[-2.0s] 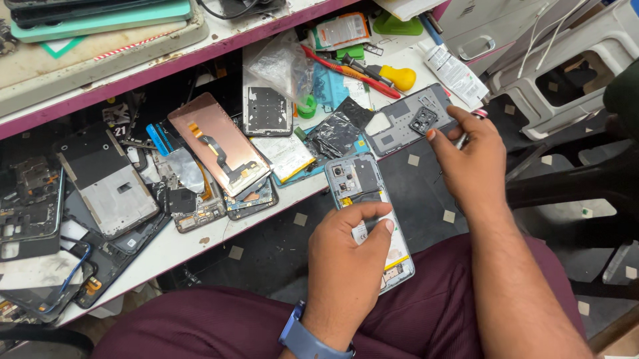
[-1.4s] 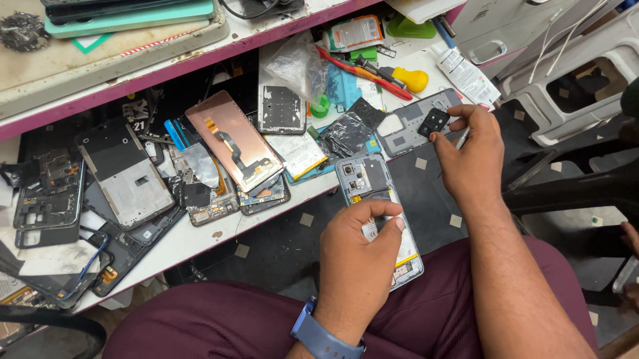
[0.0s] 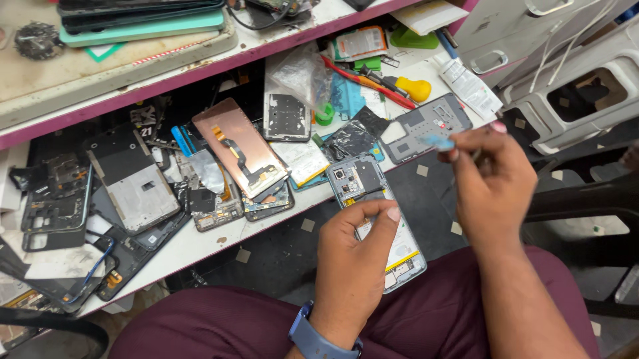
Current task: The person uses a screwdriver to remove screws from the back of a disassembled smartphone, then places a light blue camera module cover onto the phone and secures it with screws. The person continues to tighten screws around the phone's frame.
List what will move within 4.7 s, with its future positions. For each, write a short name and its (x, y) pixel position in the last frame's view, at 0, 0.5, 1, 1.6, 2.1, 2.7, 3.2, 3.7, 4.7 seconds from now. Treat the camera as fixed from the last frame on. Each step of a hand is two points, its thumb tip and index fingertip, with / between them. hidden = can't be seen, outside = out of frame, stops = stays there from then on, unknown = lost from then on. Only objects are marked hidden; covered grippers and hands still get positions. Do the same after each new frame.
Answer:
opened light blue smartphone: (377, 222) (362, 208) (368, 210) (383, 214) (400, 231) (397, 232) (385, 221) (379, 224) (377, 223)
light blue camera module cover: (437, 143) (384, 191) (398, 202) (409, 191) (406, 193) (426, 187) (385, 219) (370, 224) (365, 217)
silver precision screwdriver with red cap: (473, 160) (441, 201) (432, 197) (441, 192) (444, 182) (461, 176) (415, 198) (515, 140) (494, 130)
left hand: (395, 213)/(400, 210) (378, 201)/(388, 203) (379, 201)/(393, 210) (353, 188)/(334, 159) (369, 197)/(394, 203) (364, 197)/(398, 201) (356, 196)/(371, 173) (348, 193)/(365, 175) (383, 215)/(323, 159)
right hand: (456, 147)/(462, 142) (408, 214)/(412, 198) (398, 226)/(407, 178) (402, 217)/(421, 168) (402, 218)/(418, 174) (416, 213)/(442, 171) (389, 242)/(391, 195) (516, 136)/(553, 103) (498, 125)/(522, 113)

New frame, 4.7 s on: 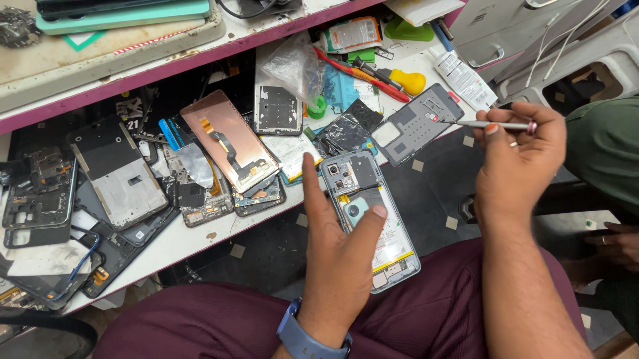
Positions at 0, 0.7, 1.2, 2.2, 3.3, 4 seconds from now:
silver precision screwdriver with red cap: (489, 125) (452, 177) stops
left hand: (376, 212)/(316, 155) (397, 212)/(391, 192) (389, 208)/(387, 197) (390, 207)/(387, 198) (386, 205)/(387, 199) (386, 208)/(383, 204)
right hand: (493, 120)/(518, 107) (469, 172)/(492, 155) (468, 173)/(489, 154) (472, 166)/(487, 151) (469, 171)/(490, 154) (447, 187)/(493, 143)

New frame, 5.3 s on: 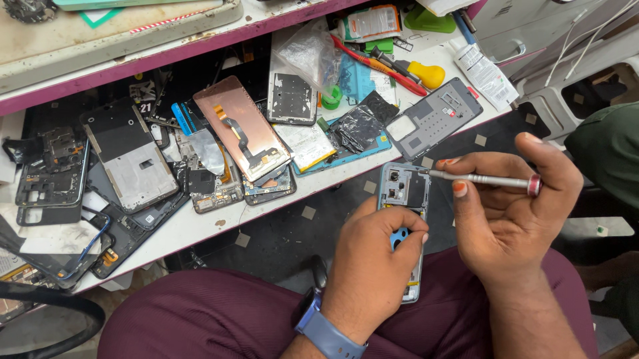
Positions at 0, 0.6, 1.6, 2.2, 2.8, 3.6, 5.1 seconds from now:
opened light blue smartphone: (401, 232) (408, 239) (410, 241) (399, 218) (388, 213) (398, 225) (404, 235)
light blue camera module cover: (399, 238) (405, 242) (407, 243) (379, 213) (369, 211) (395, 229) (402, 239)
silver precision screwdriver with red cap: (479, 179) (486, 174) (486, 176) (503, 196) (483, 192) (519, 176) (498, 168)
left hand: (422, 235)/(422, 229) (429, 243)/(428, 237) (432, 244)/(431, 238) (414, 208)/(415, 203) (402, 202)/(401, 199) (419, 228)/(418, 214) (427, 240)/(428, 224)
right hand: (458, 182)/(522, 149) (473, 172)/(502, 148) (463, 175)/(500, 138) (504, 180)/(558, 158) (471, 187)/(530, 161) (494, 171)/(586, 158) (485, 169)/(523, 148)

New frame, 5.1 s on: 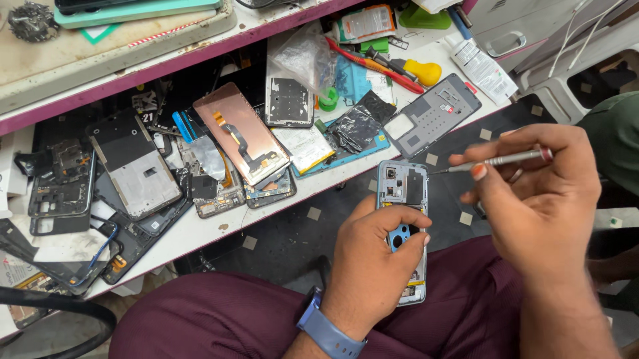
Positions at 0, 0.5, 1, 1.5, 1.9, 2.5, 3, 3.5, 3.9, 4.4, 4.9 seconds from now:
opened light blue smartphone: (401, 232) (406, 234) (411, 237) (408, 224) (401, 222) (407, 229) (413, 232) (412, 235) (418, 238) (415, 238) (414, 243)
light blue camera module cover: (399, 237) (401, 229) (405, 231) (404, 219) (401, 220) (423, 195) (416, 189) (416, 191) (415, 194) (412, 195) (415, 201)
silver precision screwdriver with red cap: (493, 162) (496, 160) (508, 162) (454, 189) (429, 191) (468, 174) (465, 182) (467, 182) (476, 177) (470, 177) (447, 176)
left hand: (425, 237)/(425, 221) (429, 239)/(406, 177) (431, 240)/(390, 159) (382, 207)/(373, 158) (368, 201)/(386, 160) (380, 204)/(398, 166) (401, 210)/(409, 185) (410, 209)/(409, 190) (407, 204)/(411, 195) (405, 205)/(407, 193) (407, 211)/(411, 209)
right hand: (480, 163)/(517, 140) (476, 162)/(516, 129) (482, 157)/(535, 117) (425, 239)/(413, 186) (412, 242)/(408, 195) (446, 187)/(444, 175) (433, 179)/(433, 167) (431, 181)/(435, 167) (427, 187)/(437, 162) (426, 191)/(431, 165) (435, 192)/(423, 181)

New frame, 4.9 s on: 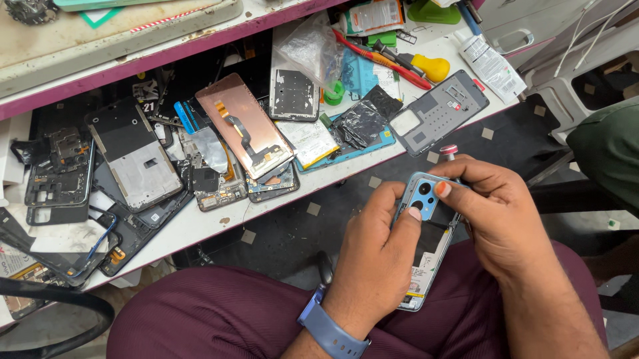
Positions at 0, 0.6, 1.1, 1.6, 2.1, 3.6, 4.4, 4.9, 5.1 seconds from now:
opened light blue smartphone: (419, 241) (419, 242) (414, 235) (413, 236) (413, 231) (407, 224) (365, 185) (343, 170) (348, 171)
light blue camera module cover: (422, 198) (421, 199) (410, 187) (409, 190) (407, 183) (395, 171) (319, 159) (301, 132) (307, 130)
silver precision screwdriver with red cap: (454, 175) (454, 175) (523, 152) (462, 175) (489, 162) (474, 176) (515, 177) (468, 205) (464, 206)
left hand: (414, 209)/(418, 206) (412, 207)/(413, 210) (413, 215)/(406, 185) (410, 208)/(405, 186) (420, 214)/(393, 158) (430, 215)/(423, 196) (366, 191)/(334, 147) (323, 173)/(335, 129) (304, 168)/(350, 136)
right hand: (442, 191)/(430, 179) (436, 191)/(430, 188) (496, 160)/(531, 110) (444, 189)/(480, 137) (482, 167)/(513, 125) (461, 189)/(584, 106) (495, 181)/(616, 132) (452, 215)/(538, 149) (449, 215)/(531, 149)

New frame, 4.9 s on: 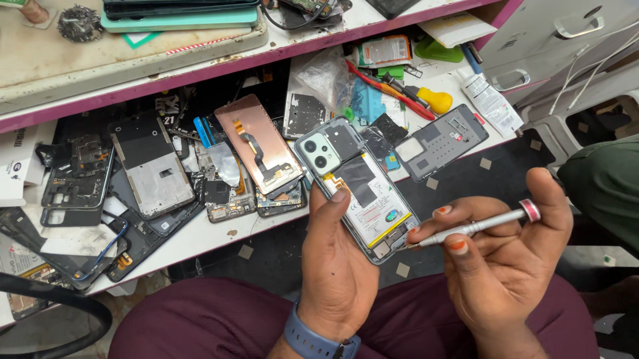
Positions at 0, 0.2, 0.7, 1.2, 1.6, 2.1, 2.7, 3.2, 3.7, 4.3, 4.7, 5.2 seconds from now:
opened light blue smartphone: (356, 190) (360, 191) (368, 190) (373, 193) (371, 194) (374, 193) (375, 195) (375, 196) (376, 197) (378, 196) (364, 192) (356, 193)
light blue camera module cover: (319, 154) (325, 151) (347, 134) (355, 139) (354, 140) (357, 140) (359, 142) (357, 143) (359, 144) (363, 143) (339, 142) (334, 142)
silver precision screwdriver with red cap: (471, 228) (468, 229) (471, 218) (447, 225) (447, 226) (444, 225) (443, 224) (450, 226) (445, 226) (450, 225) (436, 224) (402, 240)
left hand: (339, 192)/(350, 152) (321, 186)/(364, 159) (332, 194)/(369, 162) (335, 194)/(379, 165) (333, 194)/(378, 166) (336, 192)/(381, 165) (337, 194)/(383, 166) (337, 195)/(379, 168) (337, 195)/(383, 169) (342, 196)/(385, 172) (328, 199)/(365, 166) (321, 197)/(362, 162)
right hand: (456, 237)/(536, 181) (453, 237)/(529, 180) (473, 223)/(518, 171) (451, 233)/(491, 173) (450, 234)/(490, 178) (447, 231)/(485, 176) (445, 230)/(483, 176) (452, 233)/(490, 180) (447, 232)/(484, 178) (453, 230)/(493, 178) (415, 251)/(413, 236) (381, 273)/(383, 256)

